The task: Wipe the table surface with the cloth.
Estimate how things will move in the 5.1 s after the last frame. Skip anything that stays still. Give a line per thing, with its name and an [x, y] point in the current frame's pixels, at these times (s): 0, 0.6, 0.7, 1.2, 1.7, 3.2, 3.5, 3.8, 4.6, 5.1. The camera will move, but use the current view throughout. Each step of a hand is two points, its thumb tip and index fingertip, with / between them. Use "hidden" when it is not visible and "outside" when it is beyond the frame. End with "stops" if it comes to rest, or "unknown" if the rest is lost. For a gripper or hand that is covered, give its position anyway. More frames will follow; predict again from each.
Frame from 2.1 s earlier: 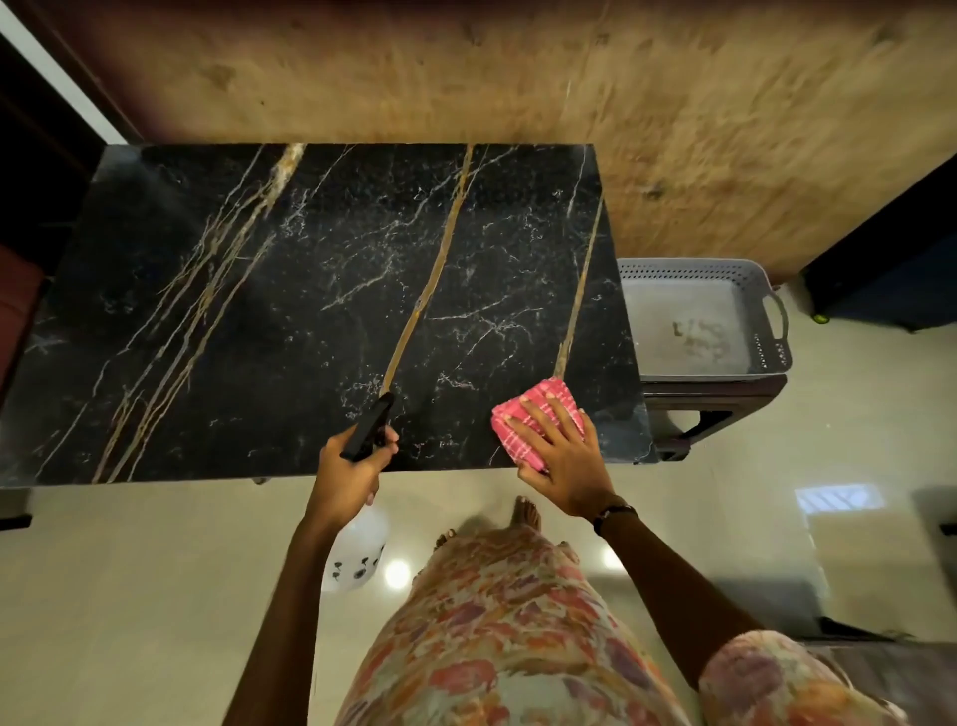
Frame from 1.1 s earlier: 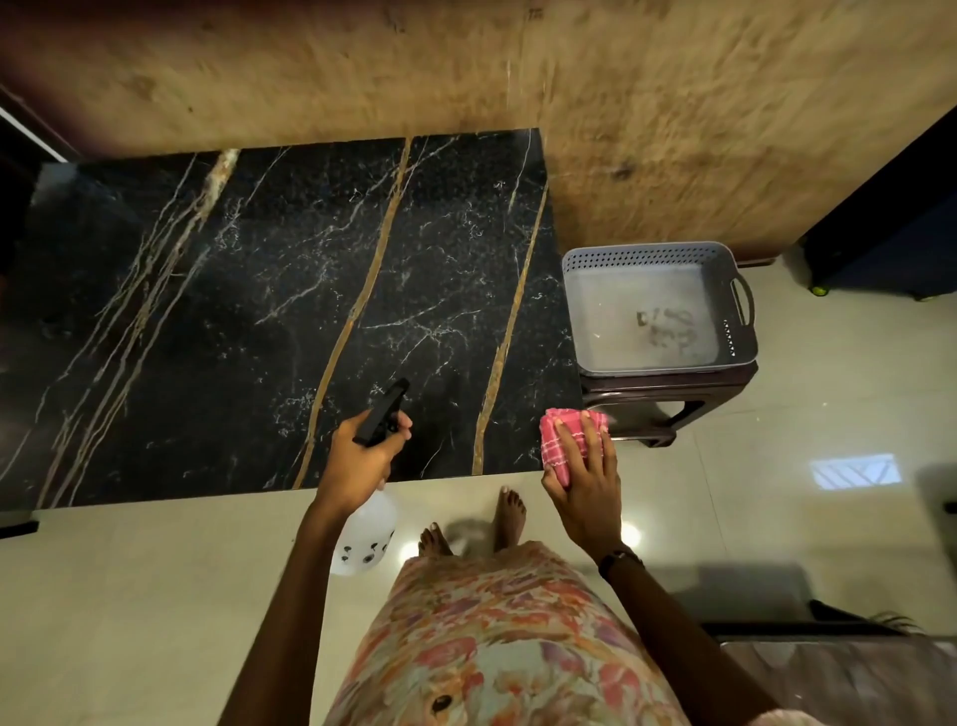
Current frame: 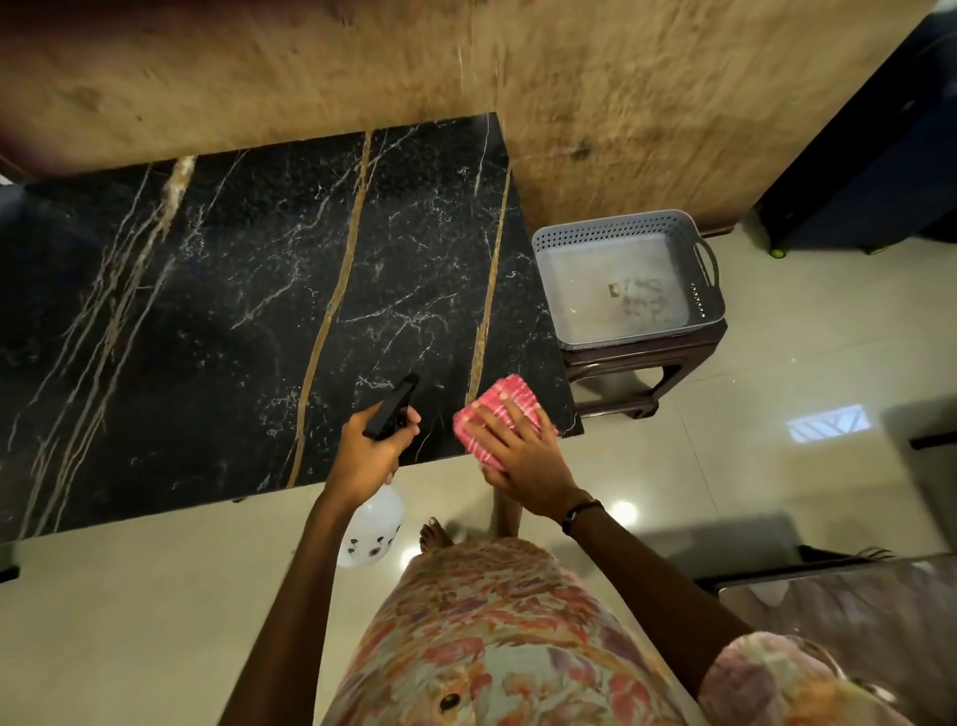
white spray bottle with black nozzle: [374, 515] [346, 464] [354, 445] [386, 312] [412, 209] [359, 209] [266, 223] [143, 250] outside outside
pink checked cloth: [501, 421] [541, 381] [537, 361] [510, 251] [483, 141] [458, 118] [371, 136] [257, 152] outside [30, 186]
left hand: [408, 427]/[420, 420] [396, 387]/[404, 380] [402, 372]/[411, 363] [419, 245]/[426, 237] [430, 157]/[439, 146] [369, 158]/[376, 145] [280, 168]/[285, 156] [160, 186]/[165, 182] outside outside
right hand: [484, 466]/[476, 424] [509, 408]/[525, 373] [503, 387]/[521, 355] [481, 278]/[493, 250] [456, 161]/[467, 137] [426, 133]/[439, 108] [339, 152]/[349, 121] [225, 171]/[234, 139] outside [3, 215]/[8, 176]

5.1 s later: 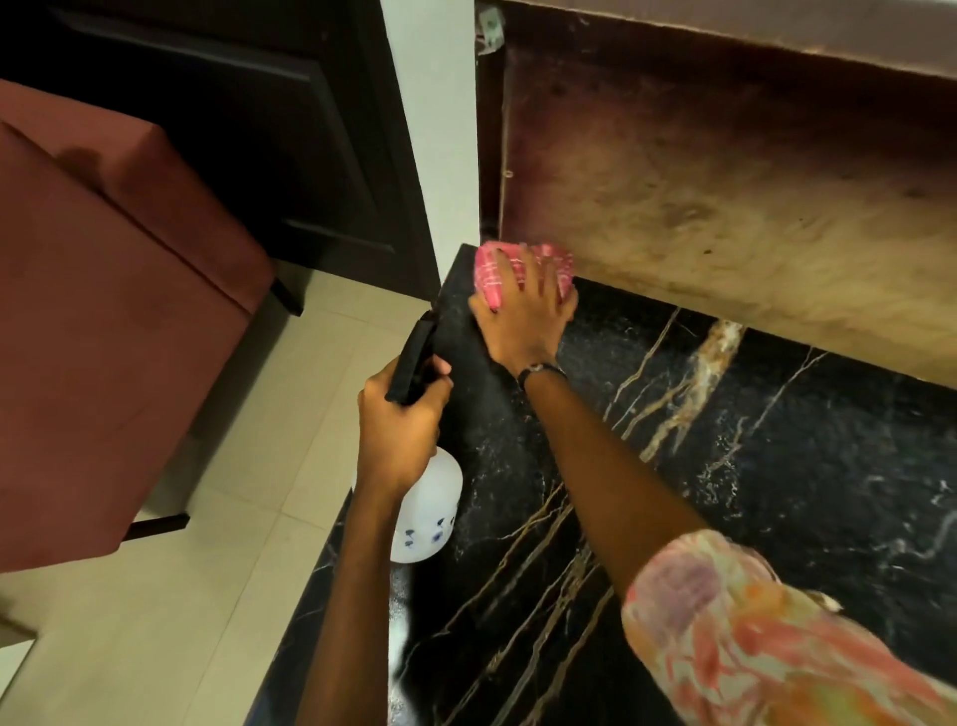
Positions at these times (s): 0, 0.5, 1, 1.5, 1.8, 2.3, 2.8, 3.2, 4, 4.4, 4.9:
white spray bottle with black nozzle: [423, 497] [415, 498] [319, 696] outside outside outside outside outside outside outside outside
pink checked cloth: [523, 274] [473, 261] [414, 385] [329, 658] [375, 643] outside outside outside outside outside outside
left hand: [442, 377]/[454, 370] [435, 376]/[443, 373] [324, 548]/[341, 537] outside outside outside outside outside outside outside outside
right hand: [475, 297]/[504, 250] [433, 287]/[446, 243] [388, 435]/[387, 386] outside/[291, 664] [347, 700]/[341, 620] outside outside outside outside outside outside

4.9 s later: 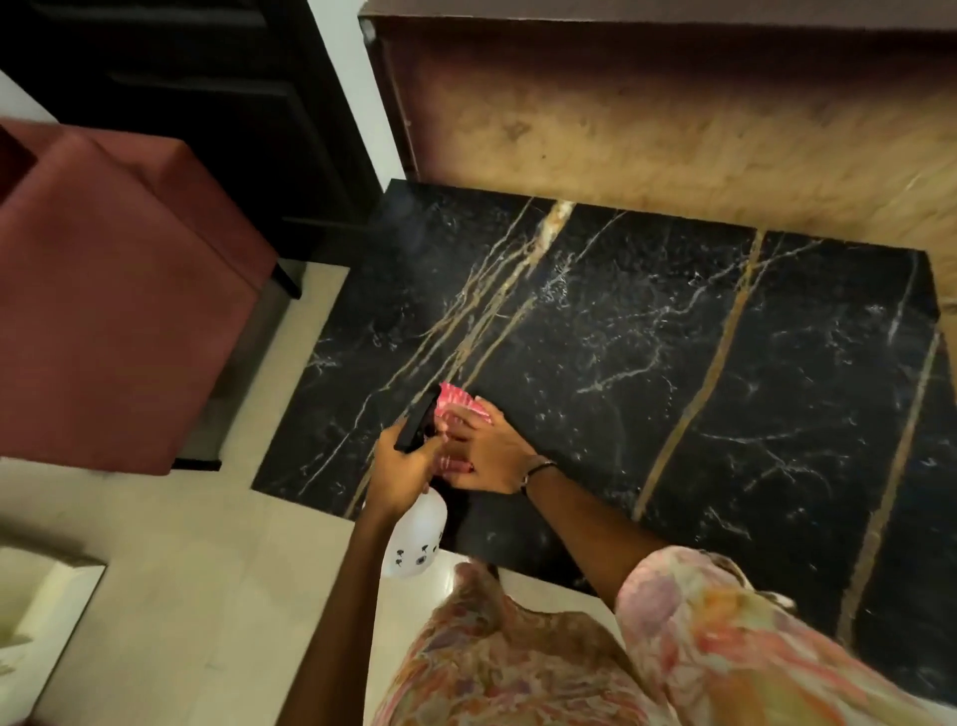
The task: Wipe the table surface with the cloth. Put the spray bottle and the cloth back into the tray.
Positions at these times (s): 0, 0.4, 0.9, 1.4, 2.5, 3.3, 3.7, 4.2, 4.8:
white spray bottle with black nozzle: [413, 521] [339, 443] [280, 471] [290, 454] [293, 454] [576, 476] [870, 525] outside outside
pink checked cloth: [459, 419] [570, 365] [371, 407] [437, 425] [400, 463] [394, 457] stops
left hand: [439, 439]/[446, 440] [364, 373]/[371, 363] [312, 395]/[318, 390] [312, 390]/[319, 377] [308, 451]/[274, 431] [610, 472]/[553, 427] [936, 522]/[873, 468] outside outside
right hand: [449, 477]/[433, 442] [527, 382]/[551, 352] [337, 455]/[337, 415] [398, 458]/[407, 437] [393, 474]/[388, 441] [568, 519]/[593, 433] [858, 516]/[839, 464] outside outside

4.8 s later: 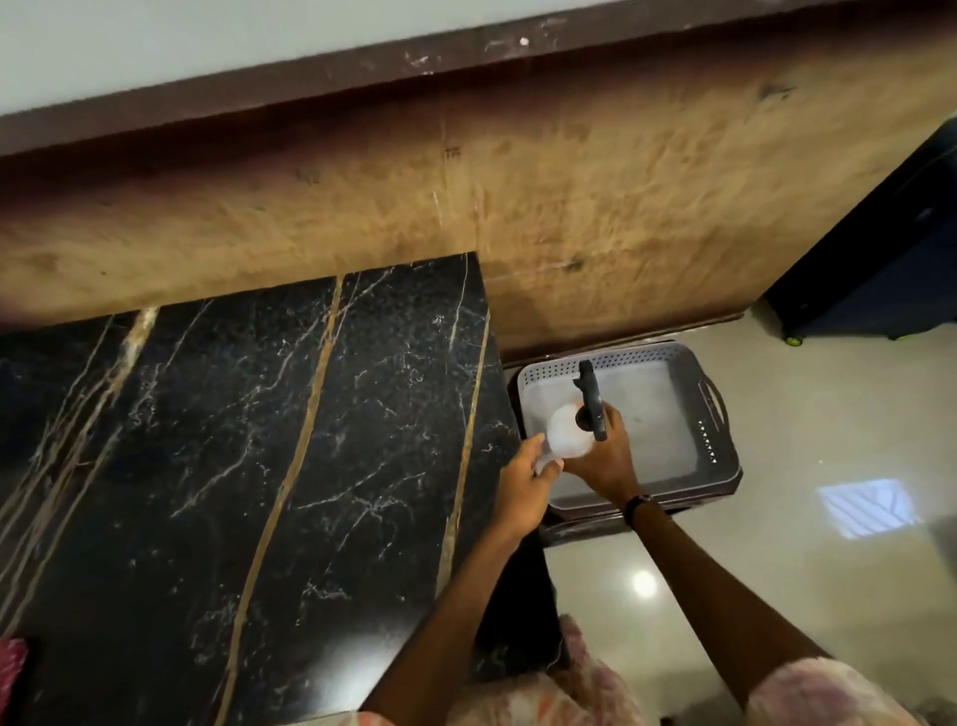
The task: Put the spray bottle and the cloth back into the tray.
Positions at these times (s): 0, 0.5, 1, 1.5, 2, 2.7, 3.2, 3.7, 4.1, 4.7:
white spray bottle with black nozzle: [574, 428] [568, 436] [572, 447] stops
pink checked cloth: [9, 671] [9, 671] [9, 671] [9, 671] [9, 667] [44, 660] [47, 657] [97, 595] [259, 539] [597, 424]
left hand: [560, 461]/[551, 434] [563, 447]/[548, 428] [542, 446]/[537, 425] [275, 526]/[284, 504] outside outside outside outside [128, 655]/[139, 574] [512, 465]/[512, 433]
right hand: [552, 467]/[581, 416] [554, 469]/[576, 424] [618, 450]/[643, 415] [314, 525]/[301, 483] [1, 688]/outside outside outside/[18, 661] outside [156, 623]/[202, 573] [592, 445]/[601, 426]

